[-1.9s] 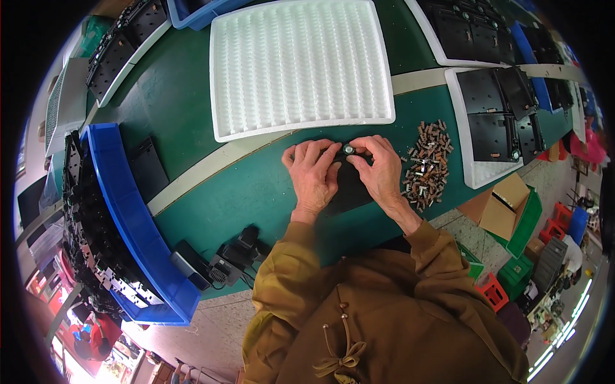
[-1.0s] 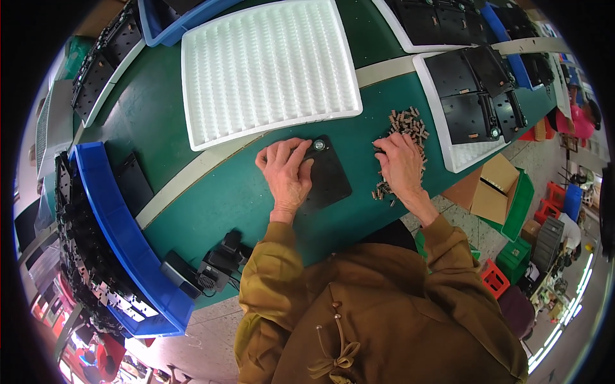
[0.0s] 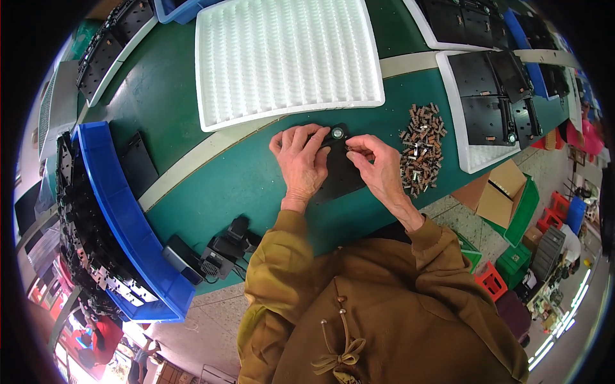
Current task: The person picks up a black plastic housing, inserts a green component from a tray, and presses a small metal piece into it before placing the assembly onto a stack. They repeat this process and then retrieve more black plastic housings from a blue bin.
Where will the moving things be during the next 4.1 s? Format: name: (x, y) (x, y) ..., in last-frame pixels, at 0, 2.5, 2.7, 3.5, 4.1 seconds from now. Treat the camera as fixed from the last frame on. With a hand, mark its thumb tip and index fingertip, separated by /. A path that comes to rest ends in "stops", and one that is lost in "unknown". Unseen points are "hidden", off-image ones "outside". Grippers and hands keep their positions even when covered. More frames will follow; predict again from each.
black plastic housing: (336, 165) (336, 165) (336, 165) (332, 167) (437, 165)
small copper-colored metal piece: hidden (350, 156) (350, 156) (343, 159) (440, 169)
right hand: (352, 155)/(349, 142) (349, 164)/(356, 165) (349, 165)/(357, 164) (354, 180)/(359, 161) (440, 194)/(439, 181)

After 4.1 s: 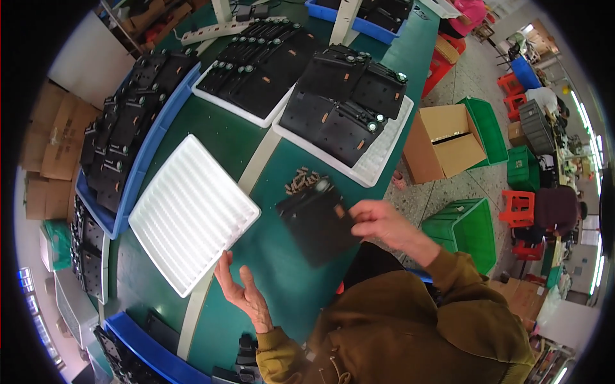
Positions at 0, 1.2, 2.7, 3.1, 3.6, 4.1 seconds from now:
black plastic housing: (317, 223) (379, 93) hidden hidden (353, 91) (353, 91)
small copper-colored metal piece: (339, 211) (395, 102) hidden hidden hidden hidden
left hand: (247, 265)/(227, 252) (269, 261)/(257, 253) (257, 296)/(242, 289) (242, 382)/(229, 379) (135, 310)/(122, 300) (119, 323)/(109, 324)
right hand: (353, 229)/(347, 219) (395, 114)/(395, 111) (245, 236)/(243, 230) (246, 242)/(242, 237) outside outside

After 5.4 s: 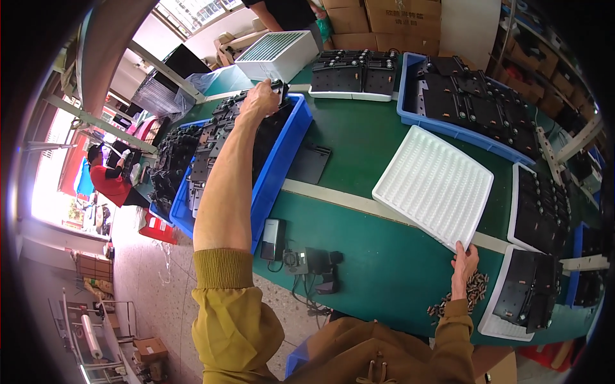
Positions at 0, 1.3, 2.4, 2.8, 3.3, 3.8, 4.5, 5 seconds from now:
empty white plastic tray: (435, 186) (554, 243) (512, 209) (565, 253) (578, 286) (567, 249) (558, 214) (550, 207)
left hand: (270, 95)/(268, 85) (299, 98)/(300, 81) (380, 282)/(391, 264) (384, 304)/(395, 291) (402, 296)/(415, 283) (392, 297)/(403, 284) (362, 266)/(367, 255) (360, 288)/(367, 283)
right hand: (460, 243)/(468, 243) (523, 329)/(522, 321) (508, 301)/(508, 293) (529, 335)/(528, 330) (525, 360)/(529, 350) (532, 335)/(532, 326) (546, 275)/(544, 274) (546, 244)/(542, 248)

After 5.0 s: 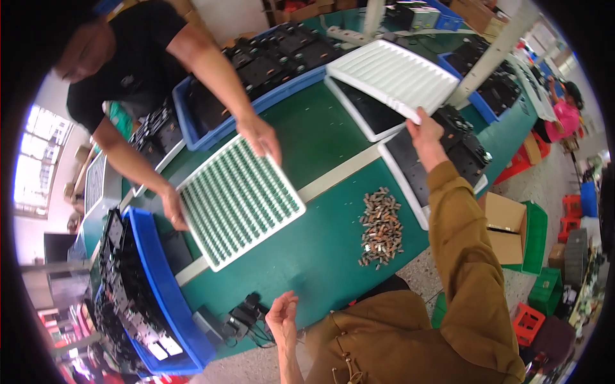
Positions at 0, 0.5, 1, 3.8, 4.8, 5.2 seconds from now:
white tray of green components: (238, 202) (238, 202) (238, 199) (281, 207) stops
left hand: (291, 302)/(291, 294) (219, 277)/(205, 270) (211, 240)/(209, 235) (355, 303)/(366, 296) (349, 285)/(346, 275) (367, 315)/(379, 309)
right hand: (418, 107)/(418, 112) (355, 169)/(359, 161) (293, 193)/(301, 178) (405, 309)/(406, 305) (384, 346)/(391, 350) (360, 357)/(364, 368)

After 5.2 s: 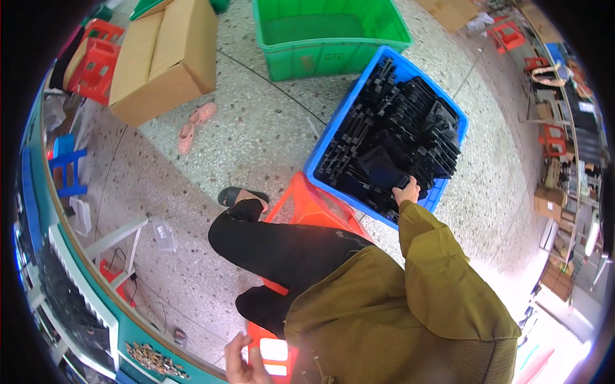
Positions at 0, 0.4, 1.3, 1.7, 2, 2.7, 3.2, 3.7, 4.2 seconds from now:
stack of black plastic housings: (437, 156) (437, 156) (430, 154) (442, 149) (400, 118) outside outside outside outside
left hand: (256, 349)/(240, 336) (269, 290)/(260, 275) (293, 288)/(288, 271) (297, 285)/(292, 267) (304, 269)/(296, 254) (285, 254)/(271, 246) (267, 262)/(261, 257) (258, 296)/(252, 294) (264, 342)/(259, 341)
right hand: (393, 189)/(411, 175) (430, 169)/(451, 146) (426, 170)/(434, 138) (436, 160)/(448, 130) (419, 123)/(411, 106) outside outside outside outside

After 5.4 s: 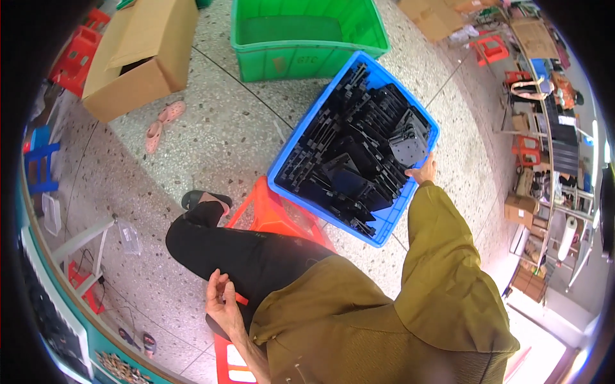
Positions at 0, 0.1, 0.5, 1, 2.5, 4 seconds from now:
stack of black plastic housings: (408, 140) (408, 140) (408, 130) (408, 129) (414, 140) outside
left hand: (229, 283)/(216, 270) (226, 285)/(214, 271) (224, 287)/(214, 270) (224, 285)/(213, 269) (229, 270)/(219, 259) (214, 253)/(193, 258)
right hand: (408, 172)/(433, 151) (411, 168)/(435, 146) (408, 154)/(424, 125) (407, 154)/(419, 123) (409, 150)/(418, 135) outside

